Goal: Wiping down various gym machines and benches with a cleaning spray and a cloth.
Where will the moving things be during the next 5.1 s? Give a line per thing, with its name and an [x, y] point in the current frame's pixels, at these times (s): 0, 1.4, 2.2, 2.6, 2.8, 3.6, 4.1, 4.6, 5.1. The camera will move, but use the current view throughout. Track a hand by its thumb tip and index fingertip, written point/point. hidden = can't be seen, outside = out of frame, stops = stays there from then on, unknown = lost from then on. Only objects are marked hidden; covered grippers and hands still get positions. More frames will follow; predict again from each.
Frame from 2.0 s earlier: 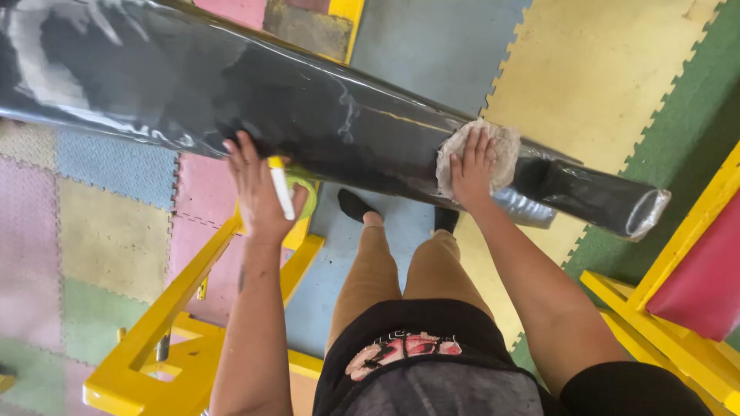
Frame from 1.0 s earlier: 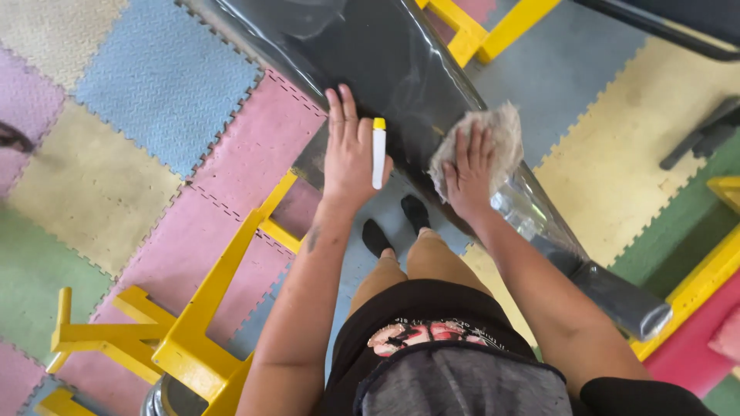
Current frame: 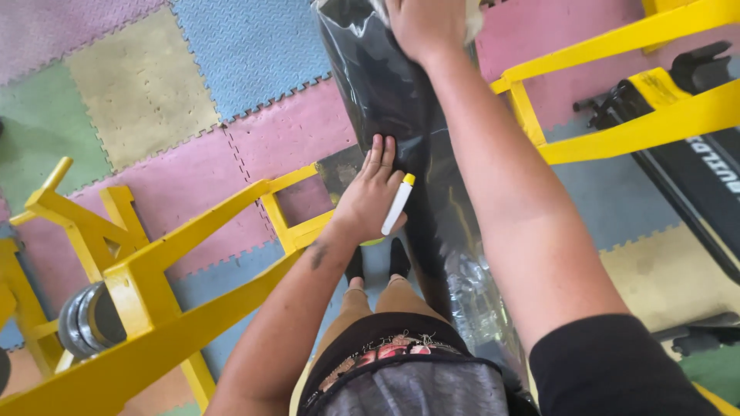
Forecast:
spray bottle with white and yellow head: [393, 213] [338, 242] [402, 256] [415, 253] [420, 250] [431, 246] [434, 245] [426, 253] [359, 330]
grey-beige cleaning cloth: [430, 14] [390, 26] [493, 262] [497, 295] [485, 230] [507, 258] [455, 45] [479, 193] [381, 295]
left hand: [401, 218]/[394, 178] [347, 244]/[342, 216] [408, 259]/[416, 228] [420, 257]/[426, 220] [419, 258]/[422, 219] [431, 257]/[424, 220] [436, 255]/[428, 216] [432, 260]/[422, 223] [364, 340]/[352, 312]
right hand: outside/[405, 4] [317, 52]/outside [455, 261]/[493, 236] [485, 273]/[517, 266] [490, 210]/[510, 190] [514, 237]/[502, 235] [434, 64]/[463, 20] [441, 209]/[447, 179] [402, 282]/[385, 275]

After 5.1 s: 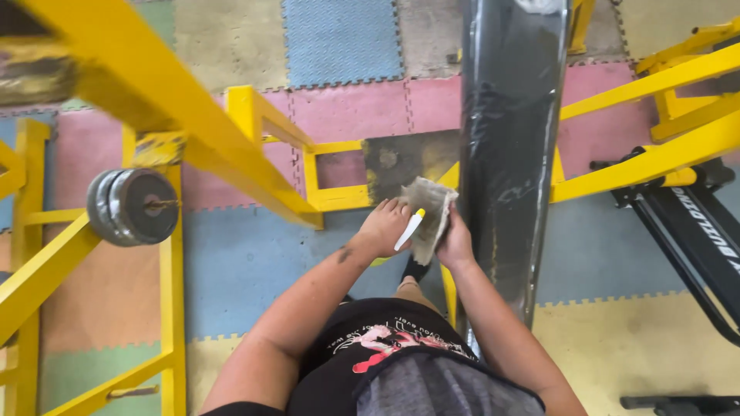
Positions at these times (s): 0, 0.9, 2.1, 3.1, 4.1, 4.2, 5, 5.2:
spray bottle with white and yellow head: [406, 233] [185, 273] [243, 211] [242, 214] [248, 199] [248, 198] [244, 181] [243, 182]
grey-beige cleaning cloth: [429, 215] [180, 132] [61, 62] [131, 90] [210, 74] [249, 123] [236, 67] [229, 68]
left hand: [407, 244]/[404, 215] [191, 260]/[172, 230] [247, 194]/[223, 175] [248, 200]/[222, 181] [247, 185]/[223, 171] [240, 172]/[218, 167] [237, 170]/[221, 160] [235, 171]/[219, 160]
right hand: [454, 204]/[437, 198] [157, 181]/[141, 155] [9, 158]/outside [121, 121]/[75, 109] [201, 33]/[153, 47] [238, 89]/[204, 100] [240, 33]/[221, 52] [227, 80]/[222, 100]

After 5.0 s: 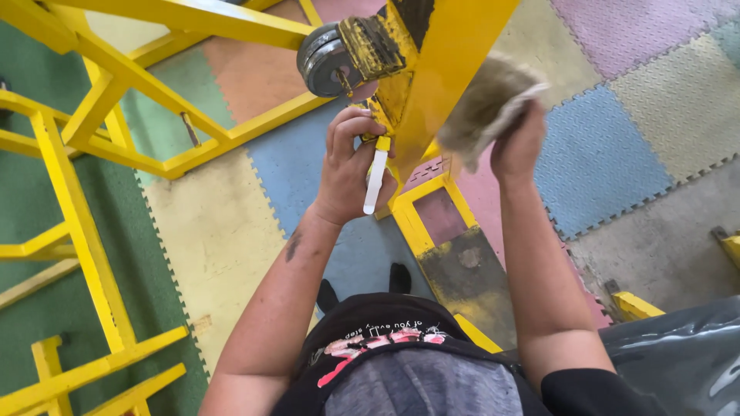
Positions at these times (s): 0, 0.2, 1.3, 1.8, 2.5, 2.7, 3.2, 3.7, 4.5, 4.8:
spray bottle with white and yellow head: [376, 180] [375, 179] [378, 179] [380, 178] [294, 248] [272, 256] [287, 246] [296, 241] [297, 236] [284, 238]
grey-beige cleaning cloth: [488, 110] [486, 99] [455, 135] [482, 128] [343, 248] [347, 204] [399, 167] [400, 197] [406, 210] [415, 194]
left hand: [384, 169]/[386, 155] [383, 167]/[385, 152] [386, 166]/[386, 153] [394, 161]/[388, 139] [301, 250]/[306, 232] [281, 256]/[286, 237] [292, 252]/[294, 224] [307, 246]/[306, 220] [306, 240]/[304, 219] [293, 243]/[296, 218]
right hand: [523, 101]/[496, 91] [474, 103]/[453, 105] [462, 119]/[465, 105] [507, 120]/[487, 108] [361, 219]/[345, 216] [365, 189]/[367, 191] [386, 183]/[375, 159] [390, 211]/[382, 200] [387, 226]/[384, 213] [389, 207]/[396, 192]

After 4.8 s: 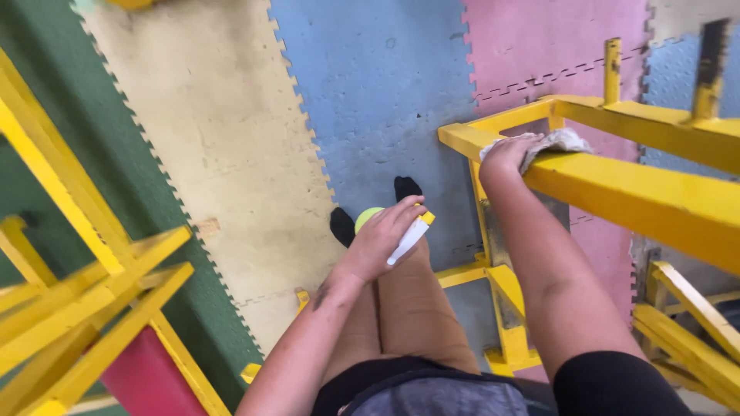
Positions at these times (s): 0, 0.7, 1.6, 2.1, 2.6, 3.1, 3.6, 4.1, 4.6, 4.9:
spray bottle with white and yellow head: [399, 237] [464, 349] [727, 339] [604, 224] [465, 108] [558, 37] outside outside outside outside
grey-beige cleaning cloth: [543, 146] [554, 285] outside [598, 240] [569, 98] [676, 44] outside outside outside [658, 178]
left hand: [412, 244]/[423, 208] [474, 356]/[500, 328] [731, 346]/outside [613, 238]/[675, 201] [470, 125]/[483, 100] [558, 61]/[602, 27] [715, 7]/outside outside outside outside
right hand: [497, 153]/[512, 132] [587, 273]/[585, 253] outside [643, 250]/[613, 203] [600, 141]/[596, 97] [723, 91]/[726, 27] outside outside outside [678, 155]/[650, 163]

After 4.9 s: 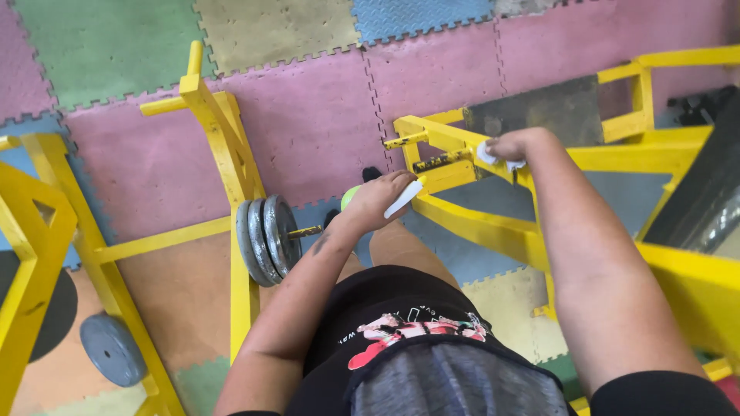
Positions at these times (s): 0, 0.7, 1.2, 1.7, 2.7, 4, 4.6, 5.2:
spray bottle with white and yellow head: [395, 200] [388, 148] [368, 134] [336, 199] [279, 291] outside outside outside
grey-beige cleaning cloth: [499, 156] [450, 145] [442, 133] [469, 137] [252, 253] outside outside outside
left hand: [406, 208]/[414, 179] [397, 157]/[403, 127] [376, 139]/[373, 112] [349, 199]/[335, 171] [279, 280]/[258, 275] outside outside outside
right hand: [486, 150]/[485, 149] [436, 156]/[427, 142] [442, 141]/[448, 118] [452, 144]/[457, 140] [243, 229]/[228, 249] outside outside outside

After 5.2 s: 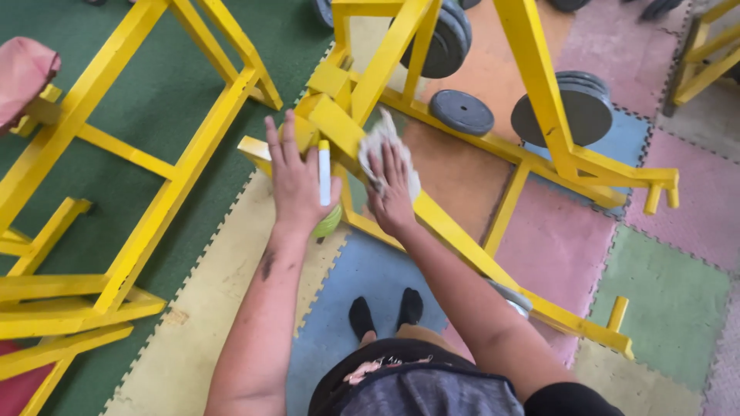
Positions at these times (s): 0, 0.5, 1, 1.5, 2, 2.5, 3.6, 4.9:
spray bottle with white and yellow head: [325, 187] [355, 217] [430, 303] [500, 333] [565, 357] [586, 368] outside outside
grey-beige cleaning cloth: [388, 159] [469, 281] [475, 297] [530, 325] [600, 367] [615, 385] outside outside
left hand: [335, 174]/[315, 145] [365, 208]/[359, 186] [450, 306]/[459, 285] [512, 340]/[528, 314] [569, 364]/[583, 351] [586, 379]/[596, 370] outside outside
right hand: [369, 185]/[373, 152] [499, 277]/[483, 263] [503, 295]/[477, 282] [541, 325]/[521, 317] [624, 365]/[595, 350] [635, 396]/[610, 375] outside outside

